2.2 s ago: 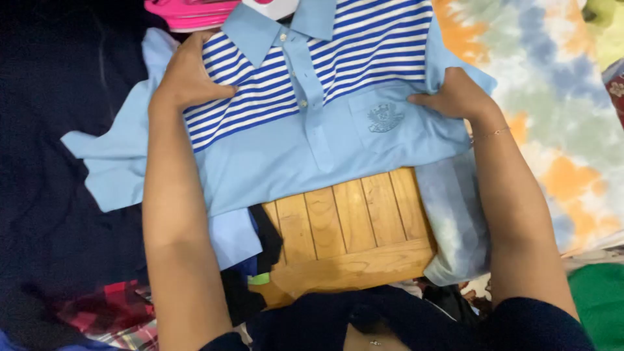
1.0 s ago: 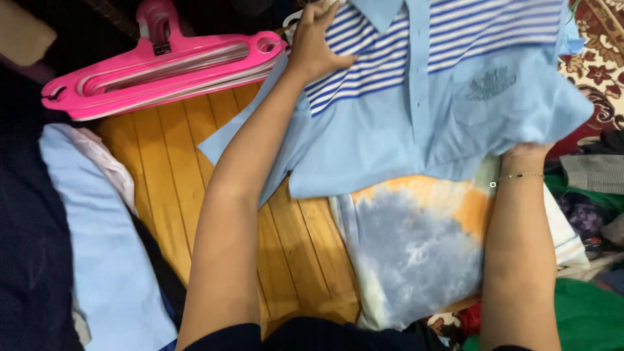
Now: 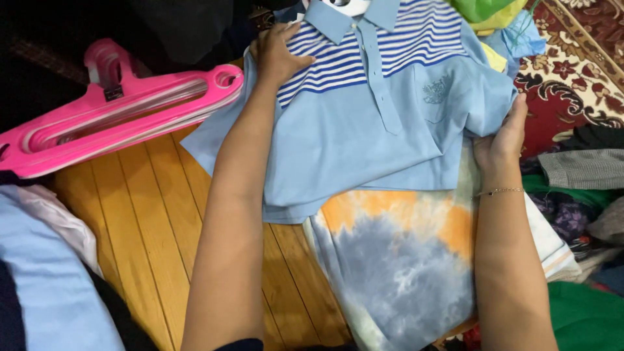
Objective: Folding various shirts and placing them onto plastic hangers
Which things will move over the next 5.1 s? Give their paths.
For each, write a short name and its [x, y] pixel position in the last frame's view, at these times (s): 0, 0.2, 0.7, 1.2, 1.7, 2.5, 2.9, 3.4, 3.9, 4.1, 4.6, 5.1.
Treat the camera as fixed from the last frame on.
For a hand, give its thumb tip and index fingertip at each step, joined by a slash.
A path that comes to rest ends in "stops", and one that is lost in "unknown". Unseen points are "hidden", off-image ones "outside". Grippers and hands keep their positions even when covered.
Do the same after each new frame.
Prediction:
light blue polo shirt with striped chest: [366, 122] [363, 121] [366, 122] [382, 124] [384, 141] [424, 218] [407, 212] [403, 204] [391, 211] [391, 211] [394, 206] [407, 203]
left hand: [312, 60]/[300, 24] [308, 60]/[292, 28] [305, 50]/[289, 29] [296, 52]/[281, 30] [369, 215]/[376, 214] outside outside outside [346, 182]/[329, 143] [349, 193]/[331, 152] [258, 175]/[262, 170] [233, 161]/[227, 151]
right hand: [525, 98]/[495, 85] [537, 98]/[507, 84] [461, 140]/[455, 130] [560, 110]/[554, 110] [552, 116]/[566, 114] [618, 236]/outside [593, 239]/[611, 221] [561, 254]/[567, 238] [423, 157]/[443, 128] [410, 137]/[429, 107] [390, 115]/[417, 93] [309, 171]/[309, 138]

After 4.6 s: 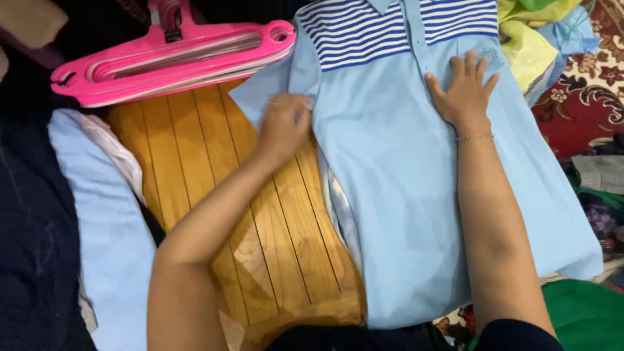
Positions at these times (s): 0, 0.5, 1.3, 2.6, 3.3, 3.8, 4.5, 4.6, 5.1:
light blue polo shirt with striped chest: [424, 151] [435, 150] [441, 159] [342, 126] [304, 118] [11, 309] stops
navy T-shirt with thin line pattern: [34, 229] [34, 229] [34, 229] [34, 229] [34, 229] [34, 229] [34, 229] [34, 229] outside
left hand: [306, 112]/[309, 108] [278, 107]/[274, 97] [368, 80]/[369, 40] [326, 129]/[329, 90] [321, 127]/[325, 102] [320, 132]/[320, 115] [57, 175]/[19, 175] [44, 181]/[33, 180] outside
right hand: [428, 75]/[455, 59] [349, 117]/[351, 89] [350, 124]/[353, 102] [328, 5]/[332, 1] [325, 37]/[334, 9] [328, 46]/[340, 42] [51, 142]/[47, 142] [41, 146]/[37, 145] [24, 153]/[30, 161]

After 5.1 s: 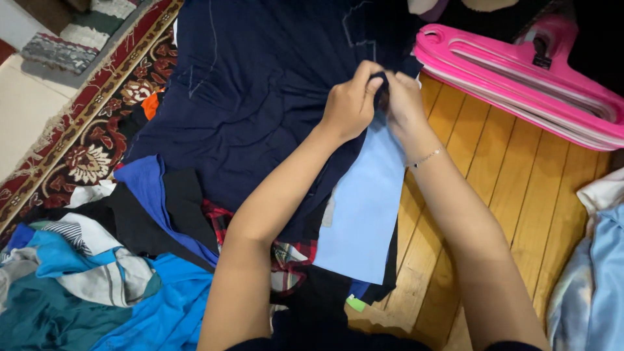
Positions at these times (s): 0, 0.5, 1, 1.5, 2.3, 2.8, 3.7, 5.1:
navy T-shirt with thin line pattern: [268, 107] [288, 106] [289, 116] [305, 118] [405, 178] [413, 187] [400, 199] [403, 187]
pink plastic hanger: [534, 80] [534, 80] [534, 80] [534, 80] [534, 80] [524, 80] [516, 156] [520, 302]
left hand: [377, 82]/[377, 71] [269, 45]/[270, 34] [246, 55]/[226, 37] [255, 64]/[248, 60] [399, 99]/[400, 70] [428, 133]/[425, 128] stops
right hand: [386, 75]/[383, 82] [374, 152]/[381, 157] [407, 208]/[420, 218] [446, 226]/[447, 237] outside [579, 132]/outside [587, 219]/[606, 177] [563, 264]/[549, 253]

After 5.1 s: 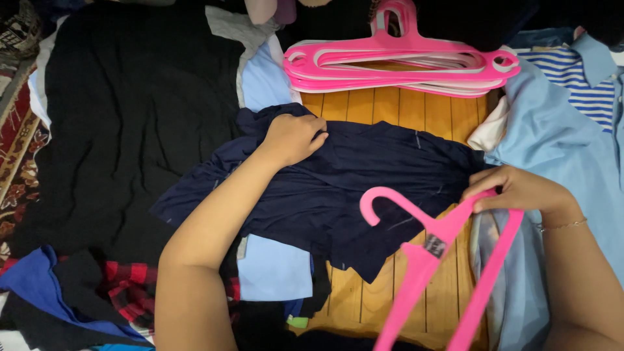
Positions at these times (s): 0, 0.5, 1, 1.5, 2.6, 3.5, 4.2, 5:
navy T-shirt with thin line pattern: [341, 180] [342, 178] [343, 179] [342, 181] [345, 180] [344, 179] [335, 174] [334, 166]
pink plastic hanger: [450, 263] [443, 262] [463, 253] [475, 245] [405, 56] [392, 50] [392, 59] [392, 59]
left hand: [323, 134]/[318, 130] [323, 133]/[318, 130] [323, 132]/[319, 128] [322, 135]/[318, 130] [308, 115]/[310, 88] [312, 115]/[317, 91] [302, 106]/[311, 91] [233, 66]/[220, 34]
right hand: [476, 213]/[463, 206] [472, 212]/[461, 206] [484, 203]/[473, 196] [495, 196]/[482, 188] [486, 68]/[488, 55] [467, 65]/[468, 53] [451, 118]/[449, 115] [532, 142]/[524, 142]

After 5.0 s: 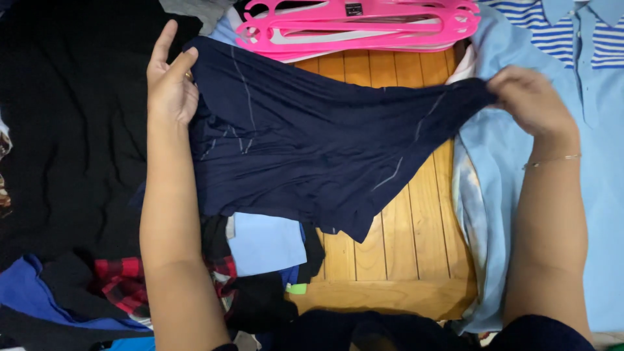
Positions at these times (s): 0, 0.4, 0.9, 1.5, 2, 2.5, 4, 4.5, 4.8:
navy T-shirt with thin line pattern: [312, 141] [342, 108] [351, 124] [362, 106] [373, 73] [374, 101] [367, 144] [371, 149] [371, 147]
pink plastic hanger: [356, 23] [356, 23] [356, 23] [356, 23] [356, 23] [356, 23] [344, 28] [390, 78] [459, 67]
left hand: [192, 55]/[173, 24] [219, 46]/[215, 35] [247, 104]/[241, 64] [205, 50]/[229, 41] [194, 43]/[219, 22] [203, 109]/[203, 102] [314, 79]/[317, 59] [316, 98]/[333, 75] [319, 94]/[319, 88]
right hand: [500, 87]/[493, 88] [616, 55]/[612, 49] [532, 96]/[535, 61] [585, 50]/[585, 25] [623, 53]/[608, 39] [593, 90]/[579, 94] [381, 61]/[392, 13] [437, 114]/[446, 63] [494, 104]/[522, 51]

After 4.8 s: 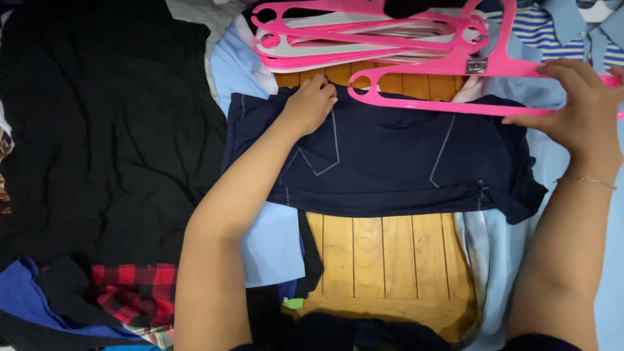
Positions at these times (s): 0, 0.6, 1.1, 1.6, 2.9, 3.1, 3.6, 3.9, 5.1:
navy T-shirt with thin line pattern: [380, 156] [385, 158] [384, 164] [381, 160] [381, 154] [379, 155] [373, 152] [378, 153] [389, 147]
pink plastic hanger: [478, 84] [459, 96] [436, 98] [413, 95] [394, 75] [396, 74] [398, 67] [382, 67] [387, 79]
left hand: [333, 100]/[332, 94] [318, 106]/[322, 93] [326, 102]/[335, 75] [341, 101]/[360, 61] [341, 115]/[345, 49] [338, 116]/[346, 47] [335, 111]/[341, 40] [327, 108]/[330, 44] [330, 115]/[336, 54]
right hand: [507, 122]/[539, 72] [487, 134]/[515, 86] [458, 134]/[488, 98] [434, 132]/[467, 94] [413, 132]/[413, 129] [393, 145]/[383, 116] [390, 145]/[388, 139] [439, 126]/[454, 126] [506, 107]/[524, 105]

